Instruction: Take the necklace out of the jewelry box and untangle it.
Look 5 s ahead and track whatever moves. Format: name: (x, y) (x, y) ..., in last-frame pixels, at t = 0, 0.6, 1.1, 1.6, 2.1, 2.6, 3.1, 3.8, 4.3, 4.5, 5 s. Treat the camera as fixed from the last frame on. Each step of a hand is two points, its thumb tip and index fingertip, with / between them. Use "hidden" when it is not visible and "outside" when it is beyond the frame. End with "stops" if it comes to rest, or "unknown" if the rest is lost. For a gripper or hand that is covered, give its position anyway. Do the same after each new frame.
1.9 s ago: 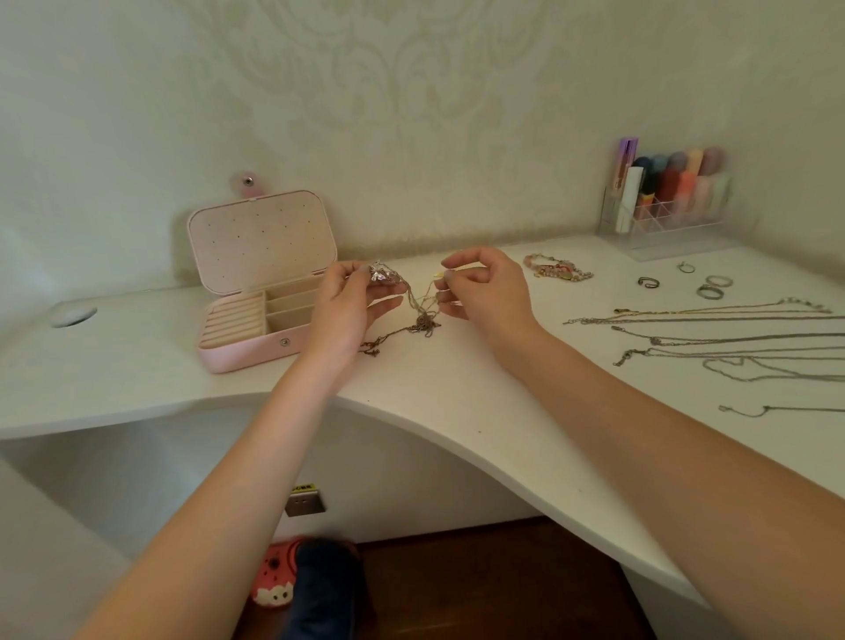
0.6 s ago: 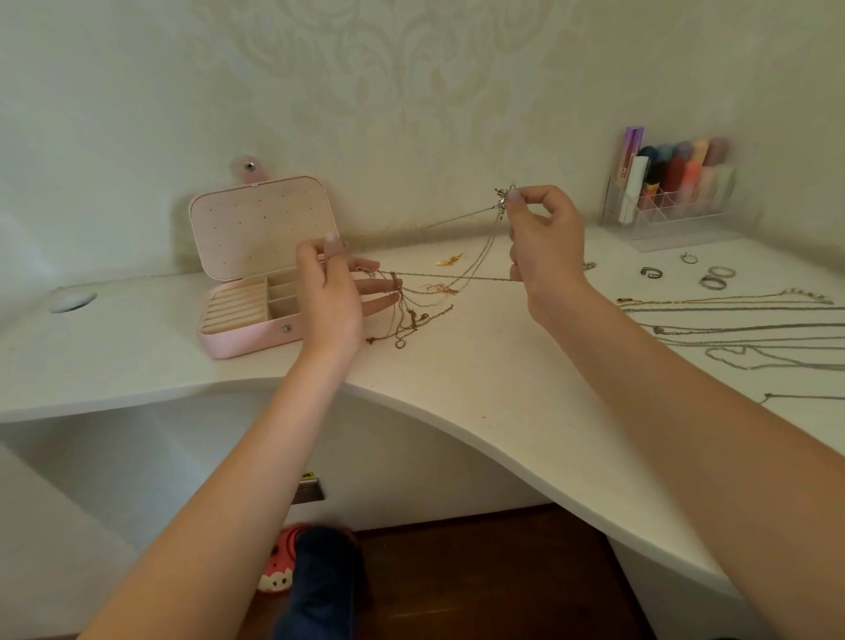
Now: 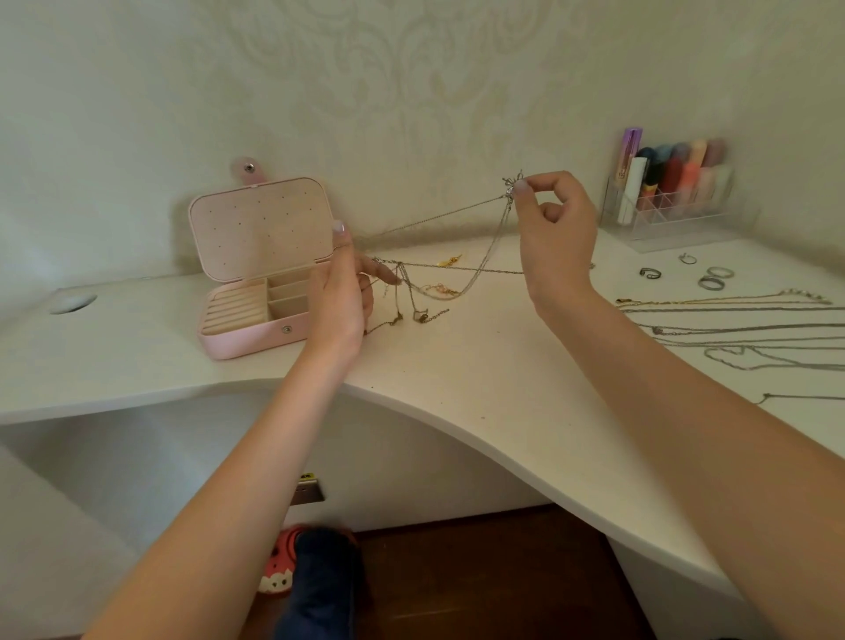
silver necklace with large ornate pendant: (471, 277) (479, 274) (495, 257) (538, 273) (444, 174) (439, 268) (404, 308) (418, 337) (426, 339) stops
thin silver necklace with small pendant: (413, 301) (419, 300) (421, 300) (469, 322) (450, 316) (444, 251) (485, 245) (502, 261) (488, 259) (481, 245) (489, 238)
left hand: (336, 223)/(396, 276) (342, 224)/(386, 305) (372, 224)/(406, 345) (411, 282)/(413, 311) (439, 239)/(459, 234) (447, 227)/(479, 207) (435, 249)/(444, 258) (366, 311)/(389, 337) (459, 275)/(479, 263) (492, 292)/(500, 279) (418, 267)/(432, 273)
right hand: (525, 179)/(523, 190) (530, 173)/(527, 185) (540, 167)/(538, 180) (525, 158)/(523, 168) (436, 157)/(434, 160) (450, 234)/(455, 232) (530, 178)/(527, 181) (486, 174)/(481, 180) (475, 174)/(470, 180) (479, 162)/(471, 170) (542, 188)/(530, 192)

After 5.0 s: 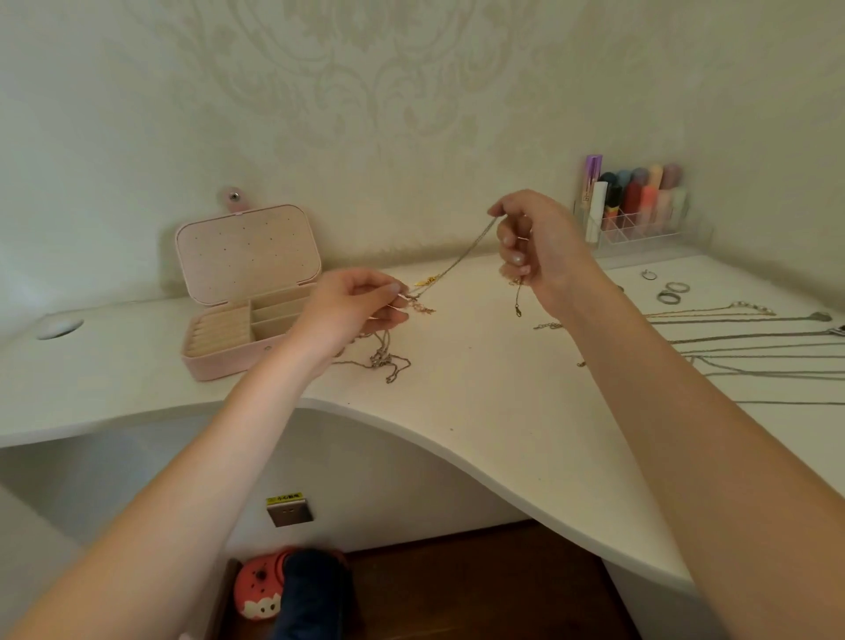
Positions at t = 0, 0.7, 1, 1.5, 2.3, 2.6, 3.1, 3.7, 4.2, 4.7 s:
thin silver necklace with small pendant: (457, 260) (406, 324) (413, 321) (415, 327) (403, 326) (407, 282) (390, 286) (428, 289) (559, 278) (769, 303)
left hand: (393, 288)/(406, 293) (398, 258)/(402, 266) (405, 259)/(412, 260) (395, 296)/(400, 299) (403, 269)/(408, 287) (395, 276)/(404, 268) (373, 233)/(389, 229) (391, 282)/(412, 263) (488, 330)/(504, 338) (722, 233)/(749, 259)
right hand: (504, 214)/(492, 218) (395, 283)/(397, 289) (402, 265)/(411, 275) (403, 282)/(411, 298) (407, 267)/(416, 282) (415, 256)/(412, 273) (408, 242)/(449, 287) (468, 202)/(493, 222) (700, 170)/(689, 182) (816, 121)/(812, 150)

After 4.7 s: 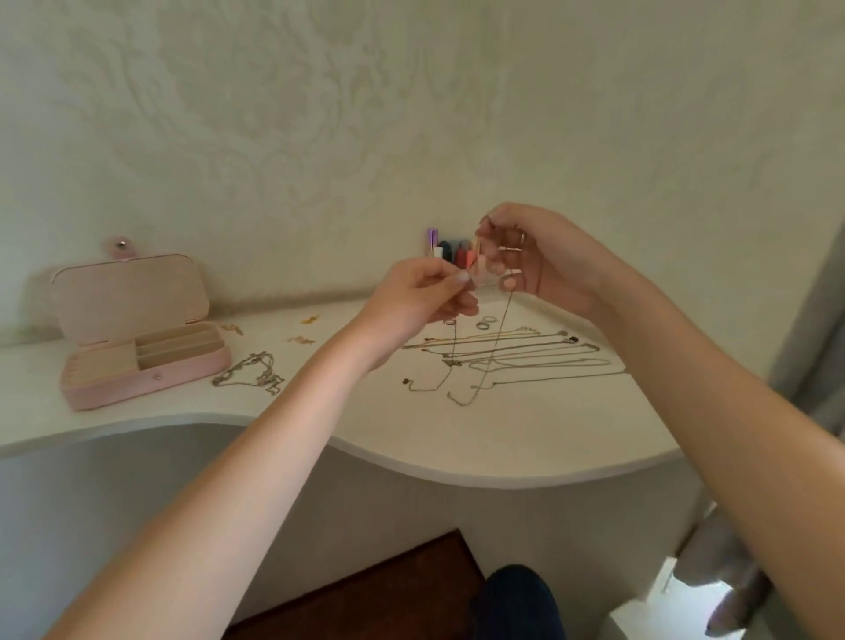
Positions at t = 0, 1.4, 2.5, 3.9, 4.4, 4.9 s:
thin silver necklace with small pendant: (483, 310) (519, 298) (579, 398) (581, 403) (552, 406) (552, 406)
left hand: (463, 276)/(473, 288) (536, 312)/(544, 317) (520, 384)/(503, 405) (550, 453)/(553, 400) (525, 420)/(536, 381) (253, 377)/(256, 358)
right hand: (486, 225)/(481, 237) (547, 203)/(538, 222) (636, 372)/(639, 377) (615, 388)/(620, 368) (607, 377)/(623, 347) (313, 348)/(300, 338)

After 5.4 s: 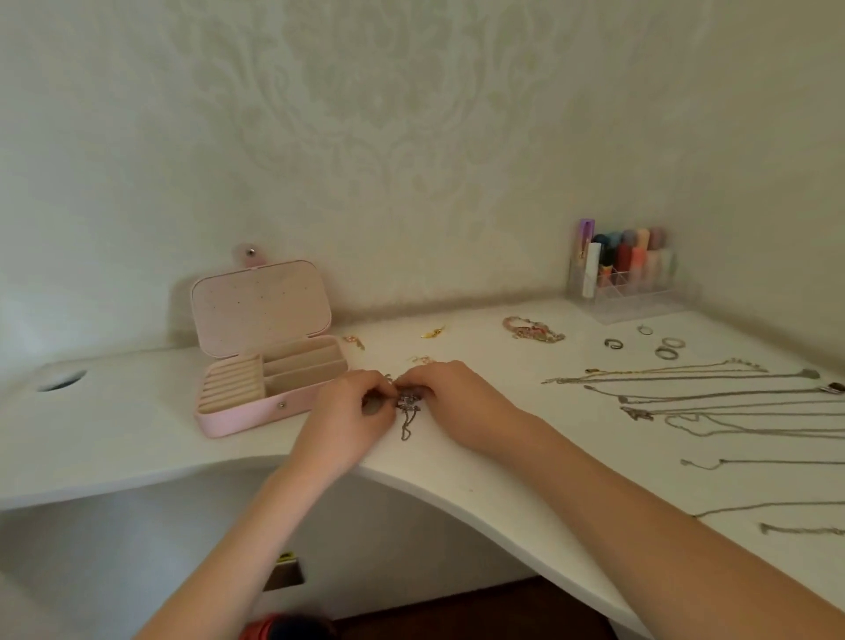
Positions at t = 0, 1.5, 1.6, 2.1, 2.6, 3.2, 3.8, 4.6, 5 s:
silver necklace with large ornate pendant: (407, 402) (394, 343) (392, 331) (357, 332) (406, 361) (410, 359) (439, 365) (455, 390) (463, 385)
left hand: (388, 402)/(402, 402) (343, 267)/(346, 273) (324, 263)/(326, 267) (240, 281)/(263, 274) (321, 340)/(332, 346) (318, 353)/(302, 347) (354, 382)/(346, 377) (371, 388)/(373, 396) (381, 387)/(379, 381)
right hand: (425, 385)/(391, 381) (384, 357)/(372, 380) (396, 343)/(389, 373) (440, 310)/(448, 346) (468, 298)/(467, 313) (470, 302)/(480, 320) (519, 318)/(508, 304) (531, 361)/(526, 358) (561, 353)/(541, 351)

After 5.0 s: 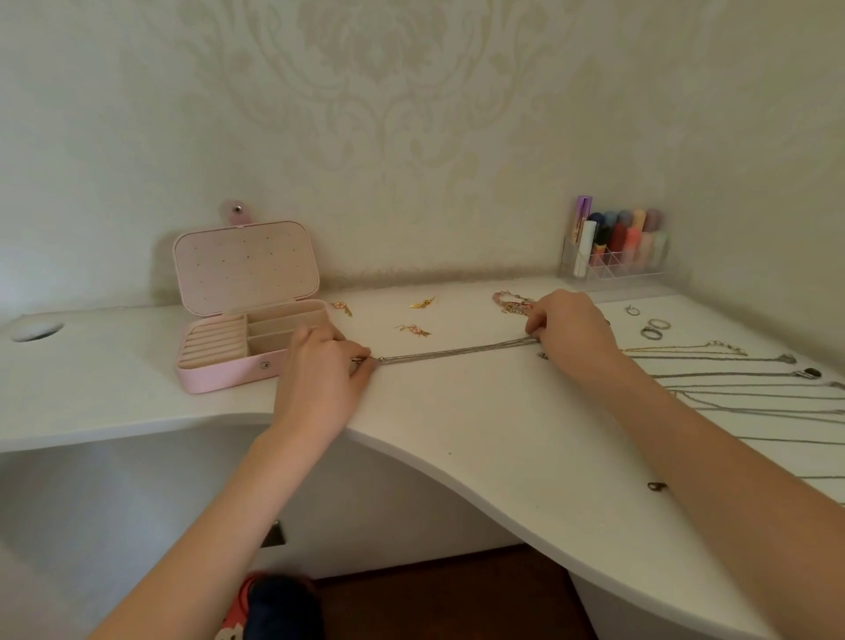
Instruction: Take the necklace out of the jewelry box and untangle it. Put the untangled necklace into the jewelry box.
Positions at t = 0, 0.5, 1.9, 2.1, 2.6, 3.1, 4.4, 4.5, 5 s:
silver necklace with large ornate pendant: (449, 352) (457, 350) (426, 334) (426, 334) (426, 334) (479, 351) (313, 287) (310, 285) (298, 329)
small gold earring: (343, 307) (343, 307) hidden hidden (379, 301) stops
left hand: (367, 352)/(365, 347) (368, 356)/(370, 352) (413, 316)/(387, 300) (423, 310)/(409, 287) (438, 303)/(425, 278) (429, 355)/(435, 358) (288, 206)/(307, 197) (257, 210)/(281, 203) (288, 330)/(290, 349)
right hand: (549, 329)/(529, 326) (558, 326)/(533, 321) (416, 308)/(426, 289) (467, 283)/(480, 264) (500, 273)/(504, 274) (544, 332)/(537, 339) (321, 291)/(308, 337) (331, 286)/(335, 324) (335, 339)/(340, 357)

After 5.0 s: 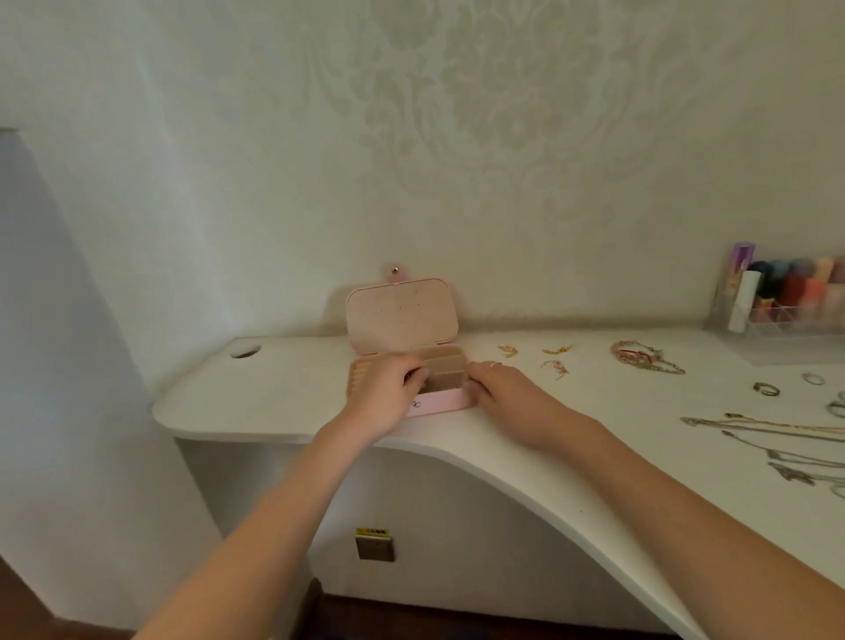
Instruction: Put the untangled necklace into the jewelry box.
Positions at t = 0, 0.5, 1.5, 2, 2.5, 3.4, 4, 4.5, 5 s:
pink jewelry box: (407, 352) (450, 410) (450, 410) (450, 410) (439, 397) (540, 407) (543, 415) stops
silver necklace with large ornate pendant: (444, 375) (487, 402) (478, 385) (475, 420) (477, 425) (576, 466) stops
left hand: (428, 370)/(427, 386) (481, 386)/(492, 394) (455, 395)/(453, 389) (450, 414)/(459, 417) (479, 443)/(476, 431) (581, 483)/(567, 478) outside outside outside
right hand: (467, 382)/(470, 399) (525, 366)/(510, 379) (507, 386)/(507, 368) (500, 415)/(499, 408) (522, 429)/(516, 425) (644, 485)/(621, 473) outside outside outside

